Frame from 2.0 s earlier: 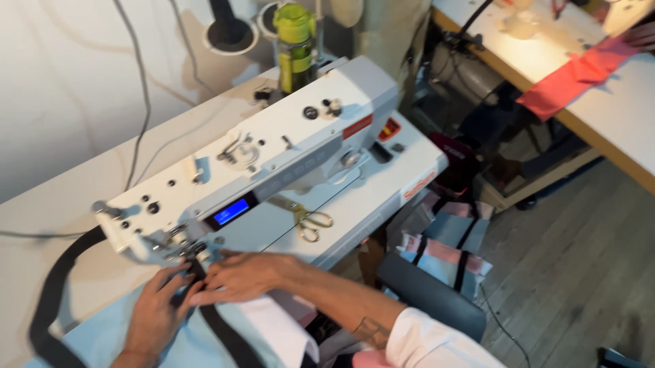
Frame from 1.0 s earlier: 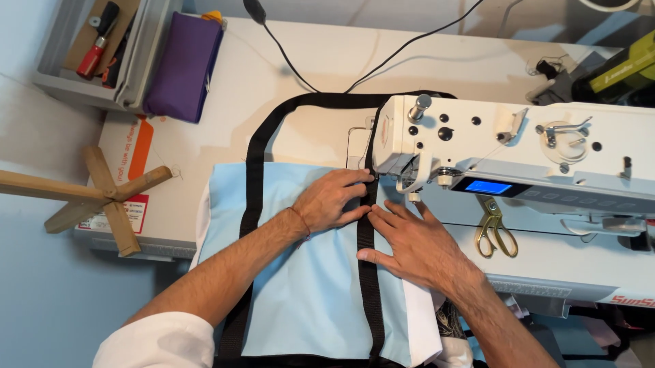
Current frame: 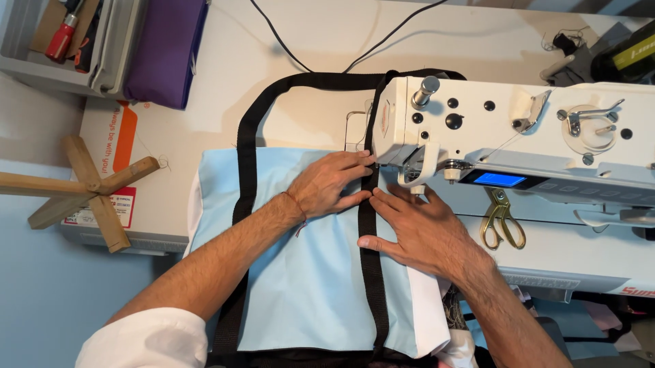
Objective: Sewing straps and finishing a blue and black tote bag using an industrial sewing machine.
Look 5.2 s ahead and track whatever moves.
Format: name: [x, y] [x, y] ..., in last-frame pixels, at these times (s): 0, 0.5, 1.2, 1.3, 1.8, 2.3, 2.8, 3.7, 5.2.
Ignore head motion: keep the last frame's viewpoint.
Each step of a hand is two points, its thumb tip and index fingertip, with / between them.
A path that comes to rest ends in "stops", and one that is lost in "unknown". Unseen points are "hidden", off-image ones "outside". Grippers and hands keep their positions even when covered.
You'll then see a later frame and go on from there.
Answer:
light blue tote bag with black straps: [312, 254] [314, 249] [316, 243] [315, 243] [316, 240] [318, 238] [306, 223] [318, 226] [324, 236]
left hand: [364, 195]/[366, 174] [365, 189]/[367, 170] [365, 183]/[363, 166] [365, 182]/[363, 165] [367, 179]/[365, 162] [367, 177]/[367, 159] [364, 177]/[374, 153] [366, 181]/[370, 153] [367, 186]/[367, 158]
right hand: [363, 243]/[378, 200] [365, 238]/[376, 194] [366, 230]/[375, 185] [367, 230]/[376, 185] [367, 235]/[380, 190] [449, 233]/[445, 215] [413, 246]/[403, 231] [436, 184]/[408, 182] [451, 227]/[431, 210]

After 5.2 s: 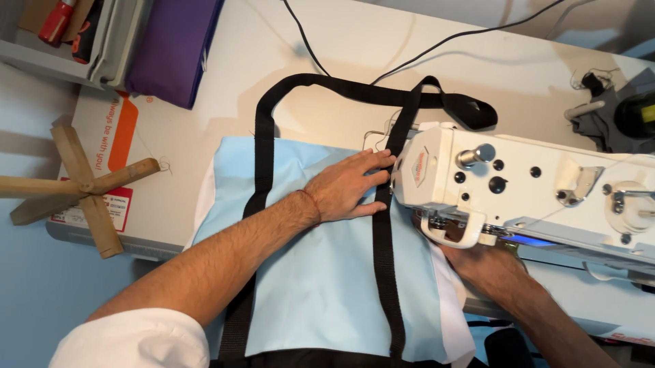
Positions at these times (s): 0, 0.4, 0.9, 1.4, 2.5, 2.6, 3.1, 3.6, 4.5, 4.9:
light blue tote bag with black straps: [327, 250] [330, 257] [332, 253] [335, 249] [330, 246] [328, 249] [321, 252] [319, 256] [314, 253] [327, 258]
left hand: [381, 208]/[384, 180] [384, 208]/[385, 179] [385, 208]/[390, 176] [385, 206]/[391, 175] [385, 206]/[389, 176] [382, 204]/[383, 176] [275, 210]/[261, 197] [264, 195]/[260, 191] [263, 190]/[266, 185] [383, 215]/[380, 208]
right hand: [457, 254]/[438, 234] [452, 236]/[451, 225] [446, 227]/[446, 217] [443, 239]/[443, 230] [430, 235]/[432, 226] [426, 233]/[427, 223] [391, 216]/[392, 208] [384, 216]/[385, 207] [396, 213]/[400, 202] [410, 227]/[413, 213]

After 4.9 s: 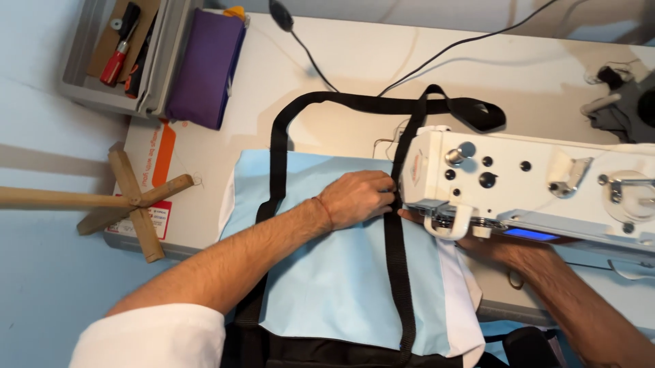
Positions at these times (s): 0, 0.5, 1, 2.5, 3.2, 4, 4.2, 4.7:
light blue tote bag with black straps: [336, 254] [341, 254] [336, 244] [340, 248] [337, 242] [339, 238] stops
left hand: [388, 210]/[384, 203] [391, 211]/[395, 186] [395, 210]/[395, 184] [396, 206]/[391, 184] [394, 203]/[404, 174] [392, 200]/[406, 172] stops
right hand: [410, 218]/[416, 205] [413, 221]/[419, 208] [411, 219]/[407, 208] [416, 215]/[409, 202] [438, 212]/[429, 204] [427, 208]/[422, 198] [445, 208]/[436, 204] [465, 245]/[450, 221]

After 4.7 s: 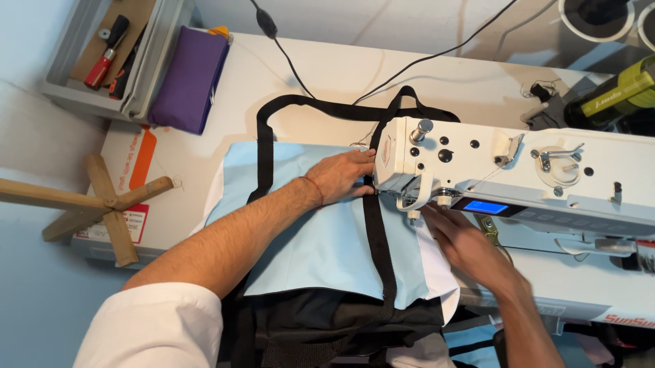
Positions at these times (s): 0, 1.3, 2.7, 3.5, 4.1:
light blue tote bag with black straps: [322, 231] [322, 240] [354, 224] [387, 255] [342, 257]
gold-handled scissors: [490, 228] [490, 228] [542, 245] [555, 260] [555, 260]
left hand: [370, 193]/[382, 168] [281, 213]/[260, 194] [313, 189]/[323, 171] [329, 196]/[338, 171] [361, 209]/[359, 174]
right hand: [436, 234]/[423, 214] [521, 287]/[520, 272] [500, 270]/[513, 248] [430, 336]/[443, 299] [427, 262]/[445, 241]

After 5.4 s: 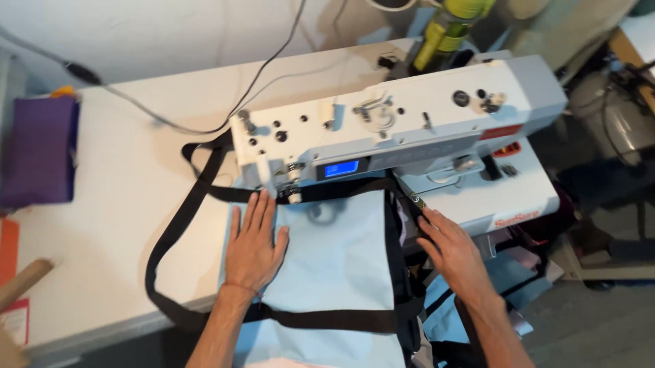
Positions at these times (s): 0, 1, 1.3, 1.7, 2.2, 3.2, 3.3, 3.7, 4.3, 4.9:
light blue tote bag with black straps: [319, 271] [321, 265] [323, 267] [331, 261] [324, 259] [331, 254] [330, 254] [335, 257] [335, 250] [335, 249]
gold-handled scissors: [420, 204] [484, 185] stops
left hand: [285, 227]/[270, 196] [286, 225]/[270, 198] [290, 223]/[271, 196] [294, 223]/[273, 195] [257, 196]/[244, 182] [257, 178]/[241, 173] [260, 178]/[241, 174] [258, 177]/[243, 179] [266, 206]/[259, 191] [261, 209]/[248, 194]
right hand: [421, 241]/[423, 218] [492, 204]/[504, 189] [460, 208]/[465, 190] [387, 211]/[385, 193] [369, 237]/[361, 196] [311, 229]/[312, 212] [314, 228]/[312, 214] [291, 249]/[287, 218] [299, 246]/[287, 220] [297, 248]/[287, 219]

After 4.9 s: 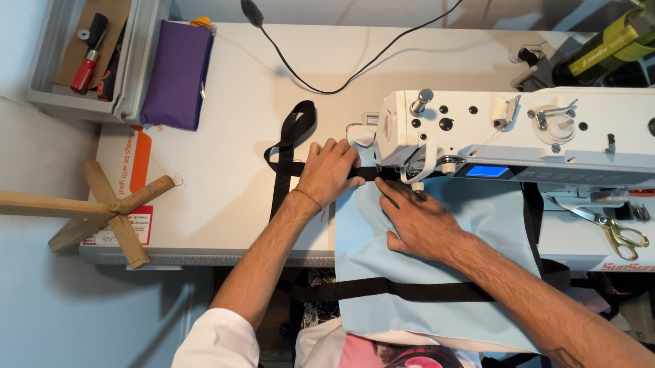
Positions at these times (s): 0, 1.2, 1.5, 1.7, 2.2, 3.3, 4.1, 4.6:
left hand: [363, 186]/[354, 167] [362, 205]/[352, 159] [363, 209]/[349, 154] [364, 196]/[360, 162] [366, 197]/[372, 174] [366, 194]/[372, 169] [365, 192]/[370, 169] [362, 187]/[369, 165]
right hand: [393, 235]/[390, 203] [366, 219]/[379, 185] [366, 220]/[378, 185] [365, 220]/[378, 184] [365, 221]/[378, 184] [367, 219]/[380, 178] [367, 218]/[379, 175] [424, 312]/[413, 255]

